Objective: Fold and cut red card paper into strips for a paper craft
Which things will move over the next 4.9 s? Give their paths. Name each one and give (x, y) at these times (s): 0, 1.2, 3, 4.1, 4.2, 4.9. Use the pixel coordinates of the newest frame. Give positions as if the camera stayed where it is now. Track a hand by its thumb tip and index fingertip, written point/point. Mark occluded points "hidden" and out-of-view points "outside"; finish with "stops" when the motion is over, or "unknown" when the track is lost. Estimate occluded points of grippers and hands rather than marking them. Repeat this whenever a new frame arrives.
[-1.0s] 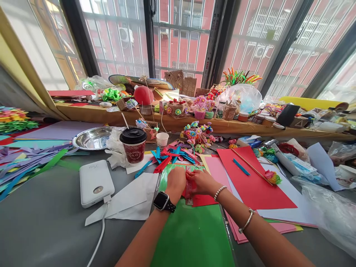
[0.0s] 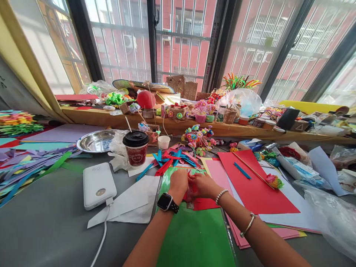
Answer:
red card strip: hidden (189, 188) (197, 171) (174, 174) (174, 174) (181, 174)
right hand: (190, 199)/(185, 181) (190, 200)/(190, 174) unknown

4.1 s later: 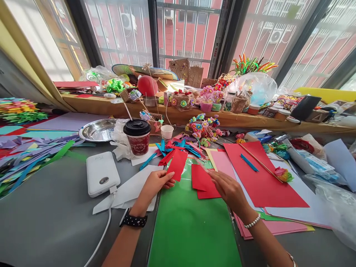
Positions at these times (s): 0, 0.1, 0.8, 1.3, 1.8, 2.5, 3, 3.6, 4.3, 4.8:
red card strip: (177, 165) (177, 165) (184, 165) (210, 191) (269, 171) stops
red card strip: (200, 177) (200, 177) (200, 177) (200, 177) (200, 177) (192, 168) (191, 158) (187, 147) (177, 153) (181, 157)
small clear ruler: hidden hidden hidden (203, 165) (207, 173) (216, 178) stops
left hand: (176, 173)/(174, 179) (177, 173)/(174, 179) (186, 170)/(188, 172) (180, 163)/(185, 174) (190, 172)/(187, 169) (188, 165)/(186, 160) (188, 158)/(187, 158) (185, 155)/(184, 158) (180, 154)/(179, 153) (185, 156)/(175, 165)
right hand: (214, 182)/(206, 174) (220, 181)/(212, 174) (191, 167)/(194, 173) (213, 178)/(214, 182) (202, 174)/(202, 166) (199, 161)/(198, 158) (199, 158)/(196, 158) (194, 159)/(192, 165) (201, 161)/(201, 159) (199, 155)/(199, 153)

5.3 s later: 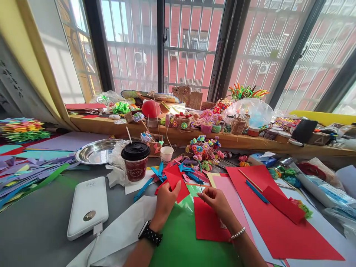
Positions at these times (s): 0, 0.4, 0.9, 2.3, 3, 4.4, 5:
small metal scissors: (201, 191) (199, 199) (198, 203) stops
right hand: (198, 192)/(202, 199) (196, 205)/(204, 214) (195, 213)/(207, 217) stops

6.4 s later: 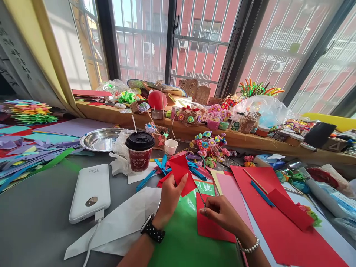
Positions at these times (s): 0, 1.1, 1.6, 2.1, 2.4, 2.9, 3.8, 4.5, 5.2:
red card strip: (183, 175) (185, 177) (186, 177) (186, 178) (186, 178) (187, 179) (188, 180) stops
left hand: (188, 177)/(178, 186) (190, 180)/(179, 188) (190, 180)/(178, 188) (191, 179)/(177, 189) (192, 180)/(177, 189) (192, 181)/(178, 189) (193, 182)/(183, 190) (193, 183)/(186, 190) (195, 183)/(181, 190)

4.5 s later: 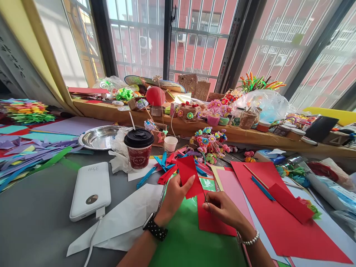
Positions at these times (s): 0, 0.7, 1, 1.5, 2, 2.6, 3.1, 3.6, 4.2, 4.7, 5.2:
red card strip: (190, 177) (190, 176) (189, 176) (190, 177) (191, 178) (191, 178) (191, 179) (191, 180) (196, 187) (195, 193) (192, 190)
small metal scissors: (205, 197) (204, 196) (204, 195) (205, 196) (205, 196) (206, 195) (205, 195) (205, 195) (210, 183) (212, 183) (202, 197)
right hand: (201, 204)/(211, 211) (201, 202)/(210, 211) (200, 200)/(210, 210) (201, 203)/(209, 211) (201, 200)/(211, 210) (201, 199)/(208, 209) (200, 200)/(209, 209) (200, 201)/(207, 210) (207, 191)/(211, 202) (206, 187)/(207, 198) (198, 204)/(205, 211)

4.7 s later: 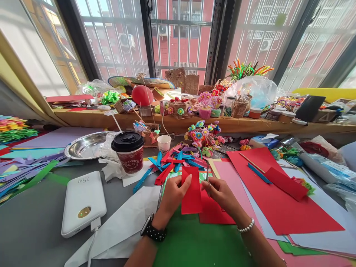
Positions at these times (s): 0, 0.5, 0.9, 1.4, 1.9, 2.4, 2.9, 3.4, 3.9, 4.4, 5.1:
small metal scissors: (207, 177) (200, 192) (201, 194) (201, 193) (203, 194) (204, 193) (204, 193) (204, 193) (205, 192) (205, 183) (203, 194)
right hand: (202, 182)/(205, 192) (195, 200)/(204, 206) (197, 197)/(201, 206) (199, 195)/(200, 206) (200, 194)/(201, 205) (201, 194)/(202, 207) (200, 194)/(199, 206) (202, 194)/(197, 205) (202, 193)/(192, 200) (207, 189)/(207, 200) (199, 198)/(206, 205)

